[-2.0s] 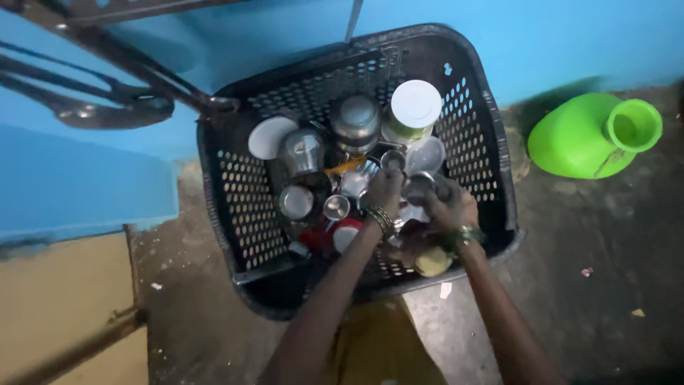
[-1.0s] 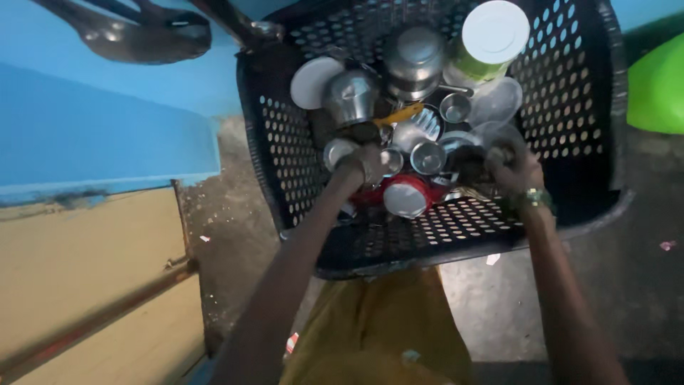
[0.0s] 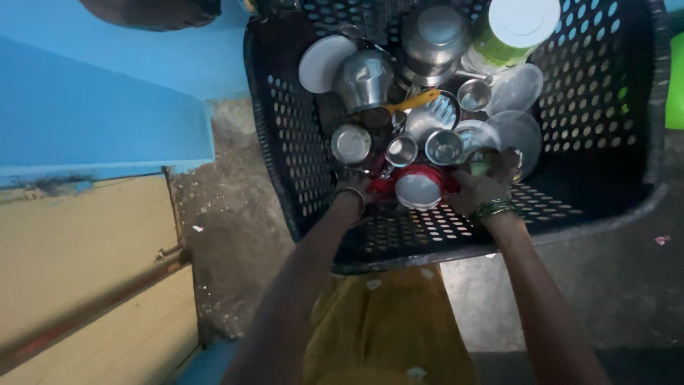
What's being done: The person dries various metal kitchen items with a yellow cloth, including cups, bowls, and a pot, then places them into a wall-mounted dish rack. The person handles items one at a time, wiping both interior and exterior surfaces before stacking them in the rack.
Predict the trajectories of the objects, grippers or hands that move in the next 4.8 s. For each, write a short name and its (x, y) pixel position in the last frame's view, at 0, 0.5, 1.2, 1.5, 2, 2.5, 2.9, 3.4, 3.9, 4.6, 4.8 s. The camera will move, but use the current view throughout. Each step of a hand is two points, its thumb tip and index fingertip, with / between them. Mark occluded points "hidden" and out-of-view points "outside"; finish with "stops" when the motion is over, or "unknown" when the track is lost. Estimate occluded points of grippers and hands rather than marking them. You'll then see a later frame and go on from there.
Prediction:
yellow and brown cloth: (483, 167) (508, 200) (555, 337) (595, 279) (524, 355) (585, 193) outside (646, 338) (571, 282) (619, 281) (673, 264)
steel tumbler: hidden (346, 198) (476, 210) (500, 254) (594, 245) (581, 179) (538, 174) outside (596, 178) (641, 205) outside
left hand: (380, 195)/(373, 174) (366, 197)/(368, 195) (471, 186)/(465, 192) (565, 221)/(526, 220) (627, 235)/(592, 227) (658, 279)/(627, 223) (577, 200)/(542, 148) outside (636, 126)/(606, 148) (645, 132)/(619, 155) outside/(645, 114)
right hand: (447, 202)/(457, 177) (520, 210)/(531, 177) (571, 349)/(631, 274) (488, 312)/(585, 264) (563, 311)/(560, 227) (593, 176)/(632, 148) outside outside/(674, 235) (640, 216)/(679, 178) (613, 256)/(650, 212) outside

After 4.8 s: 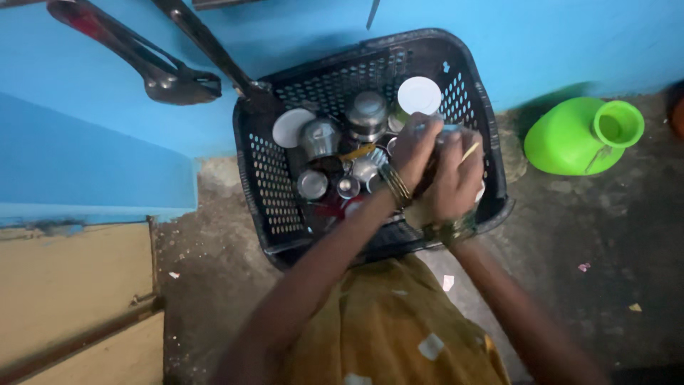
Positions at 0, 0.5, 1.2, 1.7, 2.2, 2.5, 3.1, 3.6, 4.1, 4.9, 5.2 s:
yellow and brown cloth: (427, 190) (428, 180) (424, 196) (426, 159) (398, 240) (418, 241) (436, 170) (412, 161) (393, 209) (387, 179) (388, 176)
steel tumbler: (447, 139) (439, 146) (423, 145) (401, 161) (387, 184) (399, 174) (405, 160) (410, 157) (394, 155) (412, 165) (392, 173)
left hand: (435, 120)/(436, 135) (439, 128)/(438, 141) (426, 133)/(435, 124) (394, 144)/(395, 152) (401, 179)/(397, 179) (411, 192)/(413, 181) (409, 165)/(398, 162) (415, 169)/(404, 105) (408, 148)/(411, 143) (406, 161)/(399, 173) (385, 159)/(394, 170)
right hand: (443, 150)/(447, 141) (435, 157)/(444, 143) (442, 139)/(436, 143) (438, 157)/(437, 148) (390, 206)/(392, 187) (403, 188)/(413, 184) (445, 159)/(458, 135) (407, 153)/(419, 146) (441, 141)/(412, 144) (371, 184)/(372, 171) (371, 180)/(386, 179)

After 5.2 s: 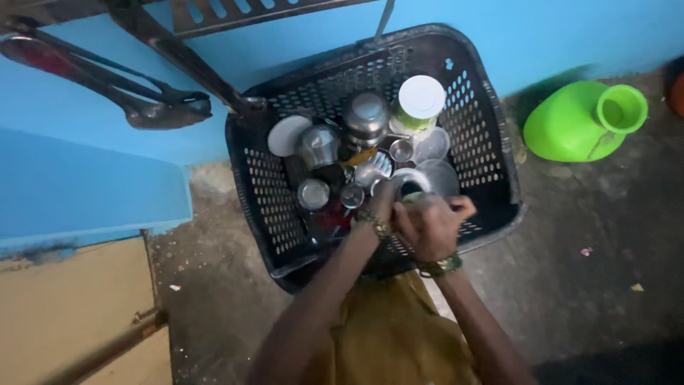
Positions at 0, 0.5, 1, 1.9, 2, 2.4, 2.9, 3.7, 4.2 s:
yellow and brown cloth: (415, 203) (417, 225) (420, 188) (431, 204) (430, 205) (435, 203) (430, 202) (414, 202) (430, 197)
steel tumbler: (410, 189) (408, 182) (411, 147) (400, 146) stops
red strainer with white mesh: (374, 225) (374, 225) (374, 225) (374, 225) (374, 223) (372, 235) (336, 230) (334, 208) (308, 186)
left hand: (400, 172)/(410, 183) (400, 152)/(408, 159) (398, 142)/(398, 149) (379, 202)/(374, 194) (374, 216)/(373, 197) (360, 243)/(364, 222) (318, 232)/(326, 226) (325, 203)/(322, 191) (341, 192)/(338, 178)
right hand: (396, 207)/(413, 207) (420, 182)/(421, 189) (421, 149)/(424, 152) (425, 187)/(430, 182) (420, 205)/(422, 196) (399, 224)/(394, 217) (396, 224)/(394, 212) (368, 215)/(386, 193) (389, 207)/(387, 185)

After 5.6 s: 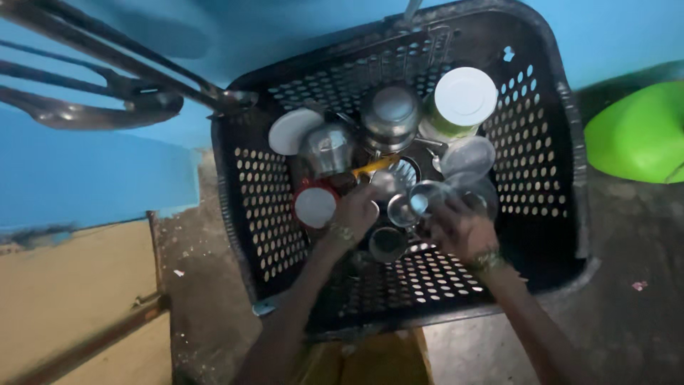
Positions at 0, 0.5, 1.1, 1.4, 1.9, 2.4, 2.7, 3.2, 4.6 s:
yellow and brown cloth: (470, 212) (465, 221) (464, 221) (465, 220) (464, 221) (470, 221) (470, 222) (468, 218) (453, 253)
steel tumbler: (426, 199) (408, 212) (404, 210) (404, 210) (418, 212) (414, 210) (407, 209) (413, 210) (425, 218)
small steel cup: (369, 203) (367, 210) (353, 195) (376, 194) (399, 204) (395, 197) (391, 194) (384, 203) (386, 196)
left hand: (370, 201)/(378, 186) (371, 232)/(373, 213) (359, 214)/(361, 205) (380, 214)/(385, 207) (412, 227)/(409, 203) (406, 210)/(401, 203) (386, 198)/(379, 189) (377, 197)/(374, 194) (427, 251)/(404, 200)
right hand: (430, 225)/(426, 204) (418, 239)/(409, 218) (419, 234)/(410, 205) (422, 232)/(416, 196) (419, 235)/(426, 192) (409, 224)/(415, 188) (420, 232)/(416, 193) (421, 234)/(417, 219) (442, 224)/(434, 226)

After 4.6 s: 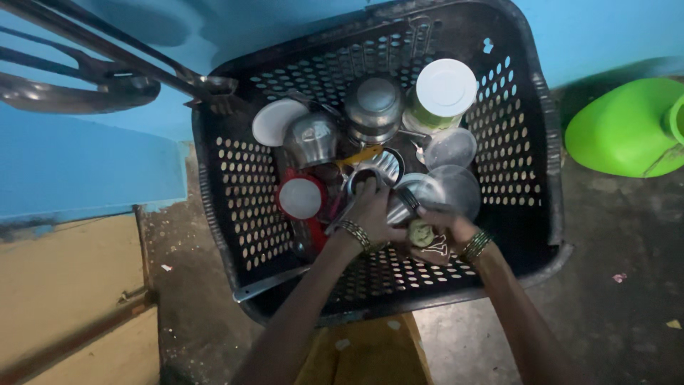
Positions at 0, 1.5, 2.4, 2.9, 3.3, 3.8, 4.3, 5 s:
yellow and brown cloth: (430, 240) (433, 243) (428, 216) (421, 227) (446, 239) (402, 227) (410, 224) (444, 199)
steel tumbler: (403, 205) (438, 221) (423, 162) (407, 150) (407, 150) (407, 150) (407, 150) (432, 149)
small steel cup: (366, 185) (354, 196) (363, 191) (375, 195) (367, 188) (374, 195) (365, 184) (368, 180)
steel tumbler: hidden hidden hidden hidden (422, 197) (401, 181) (408, 180) (406, 192)
left hand: (404, 238)/(383, 188) (349, 204)/(364, 191) (356, 198)/(363, 186) (375, 207)/(384, 199) (366, 202)/(374, 191) (384, 225)/(377, 177) (367, 206)/(368, 181) (363, 194)/(371, 185)
right hand: (419, 212)/(413, 214) (440, 214)/(424, 191) (408, 171)/(425, 149) (398, 209)/(398, 182) (430, 204)/(434, 167) (400, 203)/(405, 189) (429, 187)/(432, 161) (440, 158)/(457, 170)

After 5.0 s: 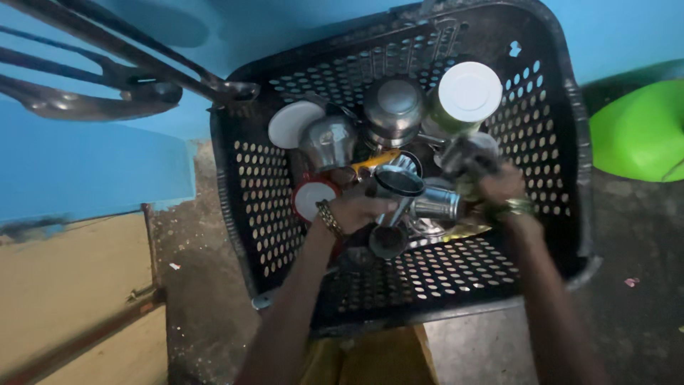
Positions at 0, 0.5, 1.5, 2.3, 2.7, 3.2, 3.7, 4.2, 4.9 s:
yellow and brown cloth: (470, 210) (487, 256) (450, 268) (462, 271) (475, 334) (478, 376) outside outside (498, 67)
steel tumbler: (460, 157) (462, 192) hidden hidden hidden hidden hidden hidden hidden
small steel cup: (395, 190) (422, 220) (400, 195) (423, 222) (422, 220) (438, 267) (598, 242) hidden hidden
steel tumbler: (436, 204) (438, 211) (443, 227) (465, 200) hidden hidden hidden hidden hidden
left hand: (390, 206)/(398, 196) (419, 241)/(431, 224) (390, 222)/(409, 205) (431, 258)/(428, 168) (430, 258)/(419, 170) (453, 251)/(442, 171) outside/(505, 212) unknown
right hand: (468, 167)/(485, 179) (479, 211)/(468, 205) (464, 213)/(428, 217) (464, 233)/(481, 218) (464, 299)/(512, 215) (456, 335)/(487, 275) outside/(660, 244) unknown

